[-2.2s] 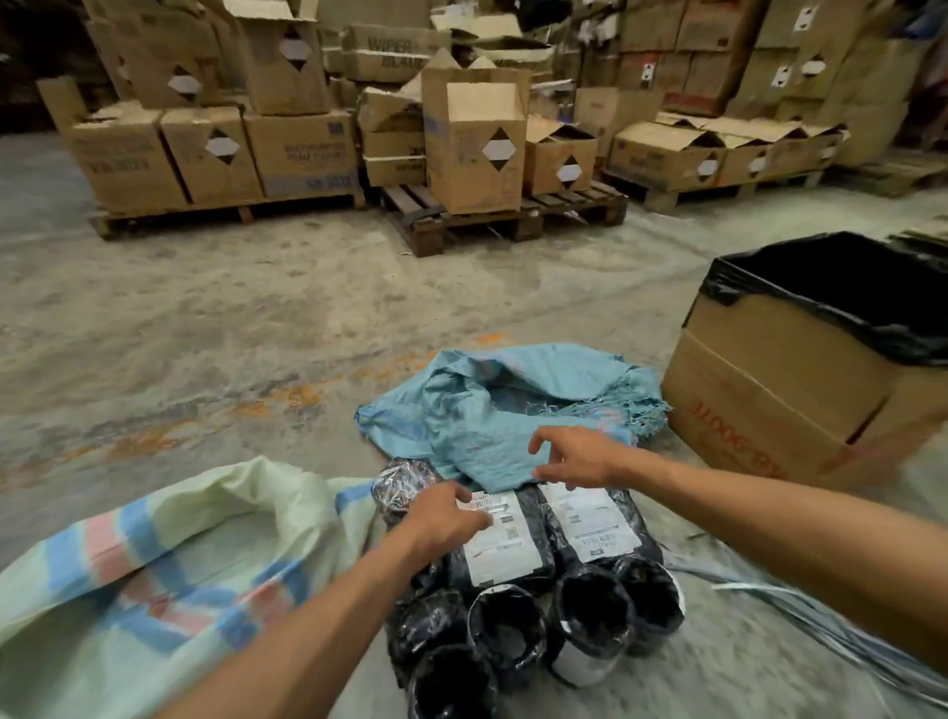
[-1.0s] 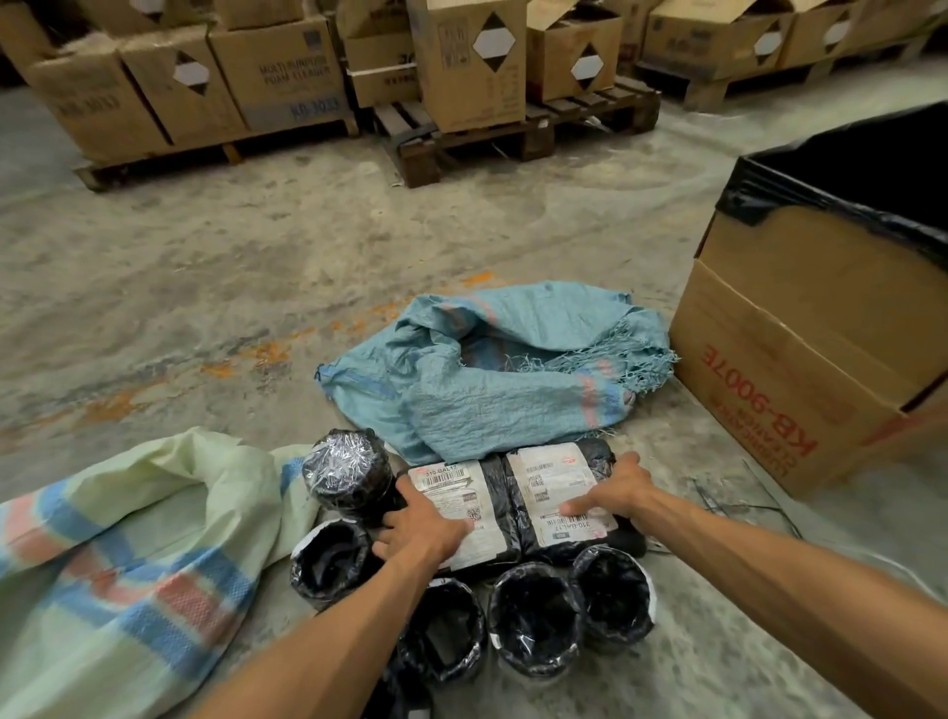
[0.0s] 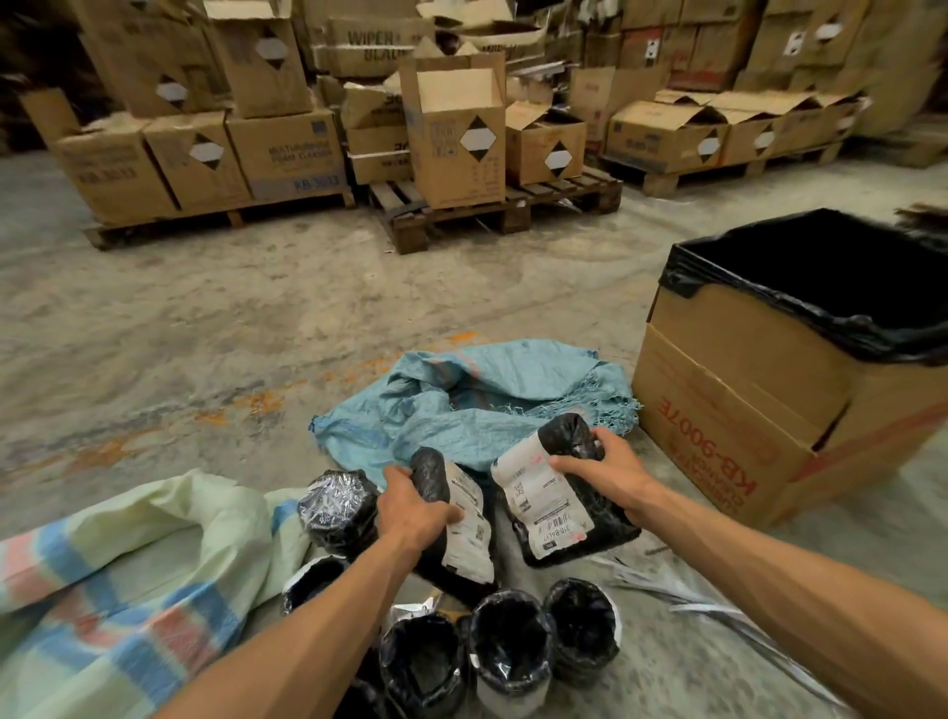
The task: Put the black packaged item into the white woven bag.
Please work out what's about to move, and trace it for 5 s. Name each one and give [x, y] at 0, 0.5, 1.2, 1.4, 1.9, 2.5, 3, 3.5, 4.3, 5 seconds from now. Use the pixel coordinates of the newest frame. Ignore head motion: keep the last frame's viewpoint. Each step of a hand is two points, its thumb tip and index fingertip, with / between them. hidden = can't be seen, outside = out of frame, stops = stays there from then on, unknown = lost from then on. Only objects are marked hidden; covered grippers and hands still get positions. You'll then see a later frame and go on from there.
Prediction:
flat black labeled package: [456, 522] [349, 418] outside outside outside outside outside outside [4, 687] [7, 682]
flat black labeled package: [560, 492] [503, 390] [117, 434] [79, 507] [111, 593] [156, 588] [132, 604] [126, 599] [142, 598] [148, 601]
left hand: [465, 511]/[412, 477] [343, 408]/[301, 366] outside outside outside outside outside outside outside outside
right hand: [547, 459]/[569, 442] [514, 357]/[528, 354] [145, 383]/[155, 381] [100, 455]/[109, 454] [97, 545]/[138, 538] [153, 542]/[192, 542] [138, 573]/[183, 510] [124, 591]/[173, 499] [146, 651]/[175, 528] [68, 595]/[71, 575]

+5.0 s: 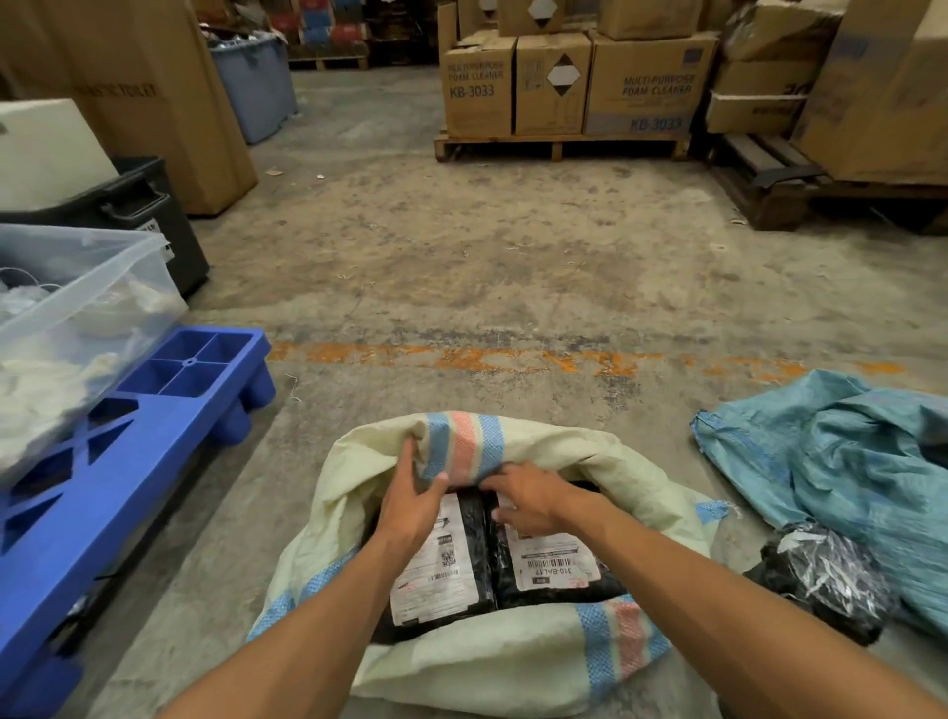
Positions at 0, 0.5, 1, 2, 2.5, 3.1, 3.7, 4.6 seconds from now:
flat black labeled package: [437, 563] [432, 556] [432, 556] [452, 578] stops
flat black labeled package: [551, 551] [550, 538] [545, 541] [603, 570] stops
shiny black wrapped bundle: [829, 575] [829, 575] [829, 575] [829, 575] [829, 575] [846, 582] [869, 548] [461, 535]
shiny black wrapped bundle: outside outside outside outside outside outside outside [569, 527]
left hand: [449, 474]/[414, 430] [436, 524]/[400, 476] [437, 584]/[383, 529] [708, 627]/[692, 575] [874, 648]/[855, 542] [843, 633]/[888, 573] [893, 603]/[894, 515] [477, 594]/[463, 491]
right hand: [491, 509]/[481, 483] [528, 498]/[516, 481] [586, 559]/[531, 521] [800, 555]/[760, 524] outside outside outside/[931, 718] [580, 477]/[586, 478]

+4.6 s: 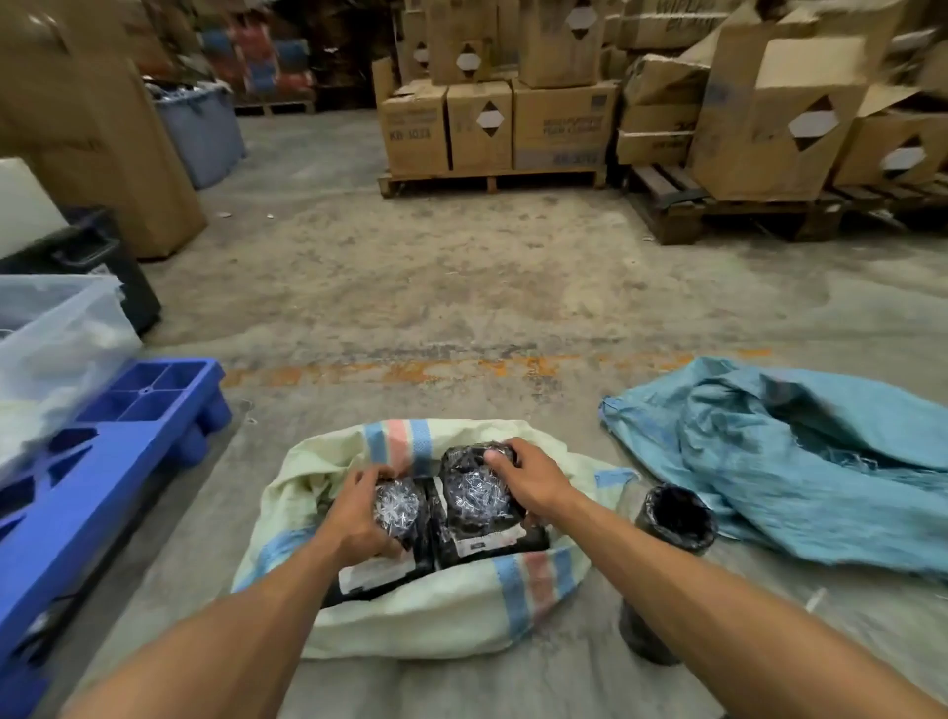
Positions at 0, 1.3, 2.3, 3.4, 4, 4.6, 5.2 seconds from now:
shiny black wrapped bundle: [478, 488] [463, 505] stops
black wrapped cylinder with label: [647, 630] [647, 630] [656, 610] [344, 504] [304, 521] [292, 513] [293, 518]
black wrapped cylinder with label: [675, 523] hidden [661, 522] [514, 475] [520, 489] [523, 471] [523, 464]
left hand: [408, 552]/[396, 473] [478, 528]/[496, 479] [624, 607]/[641, 599] [364, 469]/[371, 485] [320, 478]/[309, 501] [321, 501]/[265, 505] [322, 509]/[278, 505]
right hand: [487, 448]/[497, 452] [582, 476]/[570, 445] [684, 562]/[682, 484] [499, 455]/[503, 469] [488, 479]/[518, 485] [496, 483]/[556, 458] [501, 484]/[541, 431]

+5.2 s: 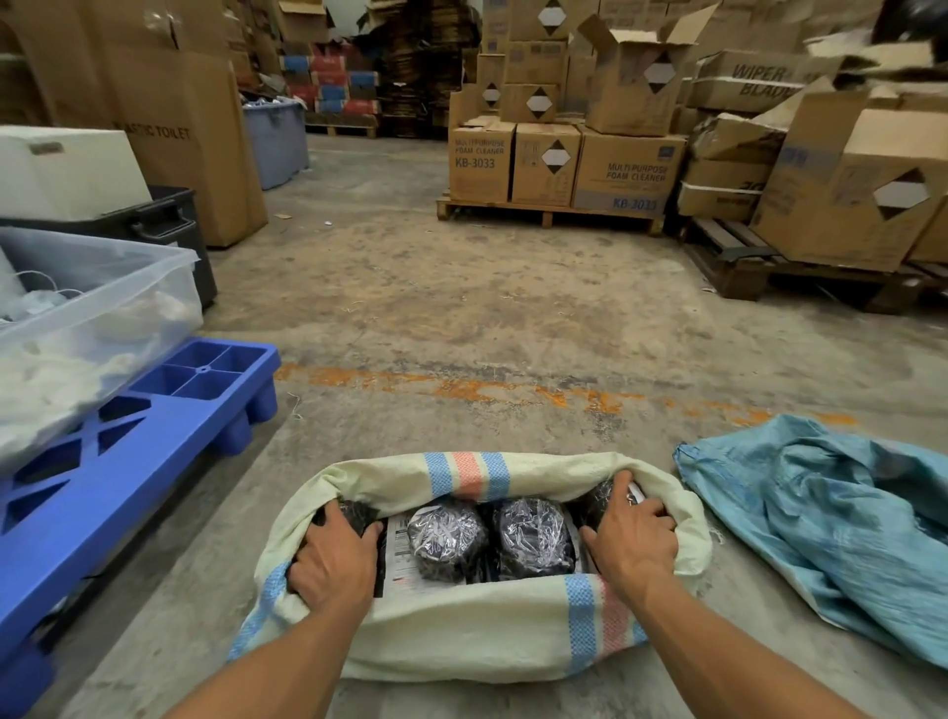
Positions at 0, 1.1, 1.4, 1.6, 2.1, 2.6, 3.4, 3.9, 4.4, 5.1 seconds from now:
white woven bag with stripes: [474, 600] [474, 600] [474, 600] [474, 600] [474, 600] [474, 600] [507, 593] [502, 599] [475, 614] [490, 612]
black wrapped cylinder with label: [350, 526] [343, 518] [347, 521] [347, 525] [359, 530] [355, 554] [346, 527] [349, 536] [364, 555] [364, 555]
black wrapped cylinder with label: [607, 504] [624, 518] [625, 523] [624, 521] [625, 522] [639, 540] stops
left hand: [380, 522]/[332, 510] [368, 519]/[335, 478] [366, 519]/[333, 478] [364, 524]/[335, 481] [377, 536]/[346, 496] [331, 511]/[280, 485] [309, 476]/[293, 476] [338, 494]/[312, 485] [384, 473]/[394, 422] outside/[853, 699]
right hand: [580, 523]/[630, 470] [594, 543]/[628, 482] [603, 531]/[627, 481] [602, 533]/[622, 479] [603, 540]/[621, 506] [384, 538]/[369, 516] [329, 537]/[379, 497] [349, 551]/[357, 513] [425, 518]/[420, 533] outside/[913, 646]

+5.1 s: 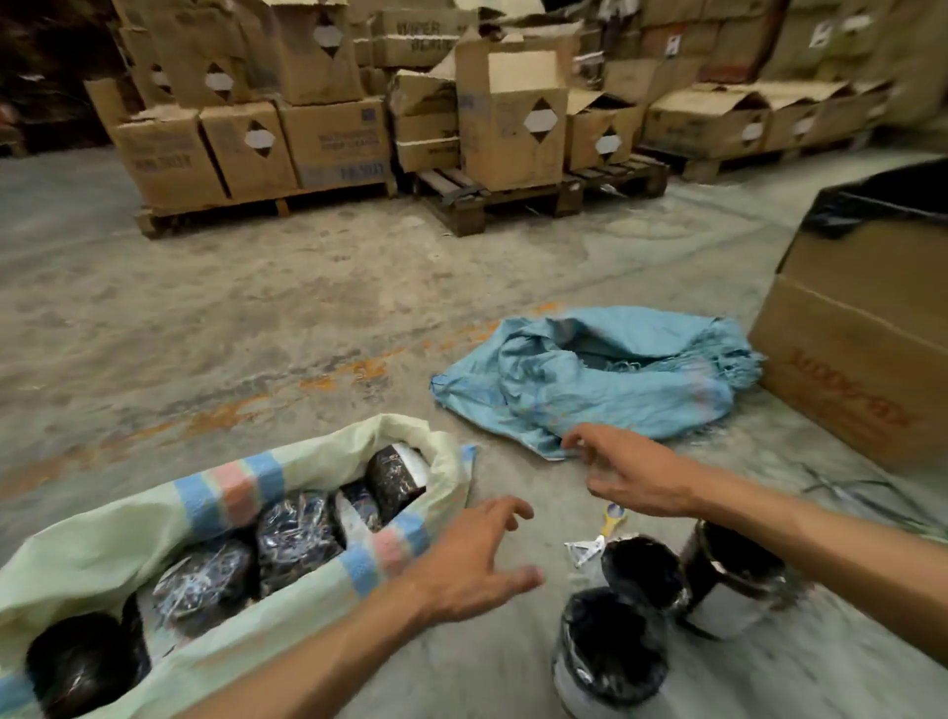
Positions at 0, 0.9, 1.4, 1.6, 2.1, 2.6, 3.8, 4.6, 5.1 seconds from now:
black wrapped cylinder with label: [609, 655] [581, 619] [327, 506] [175, 529] [116, 611] [138, 605] [112, 600] stops
black wrapped cylinder with label: [733, 578] [729, 522] [442, 462] [361, 454] [363, 497] [362, 494] [339, 492] [360, 486] [360, 486]
black wrapped cylinder with label: [646, 575] [646, 575] [646, 575] [646, 575] hidden hidden hidden [651, 591] [637, 557]
black wrapped cylinder with label: hidden [786, 575] [786, 575] [786, 575] [786, 575] [786, 575] [786, 575] [786, 575] [748, 519]
left hand: [546, 571]/[532, 511] [571, 599]/[558, 504] [304, 468]/[345, 459] [156, 458]/[181, 480] [145, 540]/[77, 549] [160, 549]/[73, 523] [223, 524]/[198, 479] [676, 643]/[665, 523] [651, 591]/[634, 493]
right hand: [587, 481]/[563, 452] [728, 539]/[666, 460] [427, 444]/[426, 377] [324, 425]/[357, 376] [311, 480]/[342, 456] [305, 490]/[310, 467] [330, 469]/[333, 458] [713, 496]/[740, 457] [719, 531]/[741, 463]

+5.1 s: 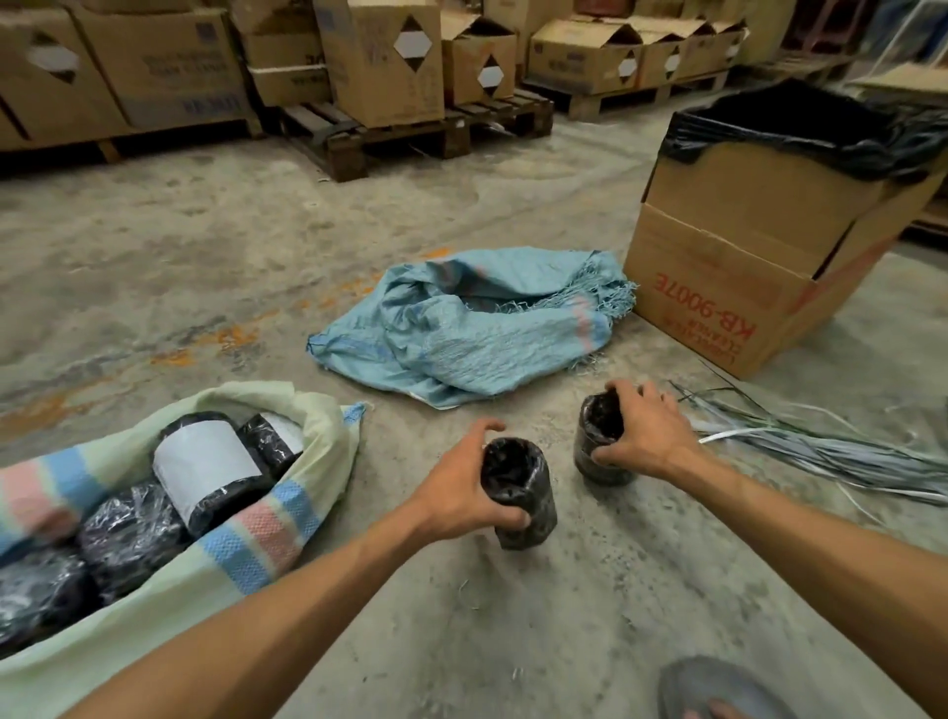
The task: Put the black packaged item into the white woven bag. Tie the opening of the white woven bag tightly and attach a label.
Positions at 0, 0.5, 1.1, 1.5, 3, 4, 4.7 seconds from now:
white woven bag with stripes: [170, 556] [170, 556] [170, 556] [170, 556] [32, 651] outside outside
black wrapped cylinder with label: [517, 491] [360, 382] outside outside outside outside hidden
black wrapped cylinder with label: [604, 437] [445, 336] [34, 490] [22, 552] outside stops
left hand: [527, 521]/[510, 429] [375, 385]/[326, 325] outside outside outside outside outside
right hand: [592, 452]/[609, 386] [432, 348]/[466, 261] [25, 468]/[117, 412] [18, 501]/[98, 446] [294, 409]/[321, 439] [262, 362]/[285, 351] [233, 250]/[239, 249]

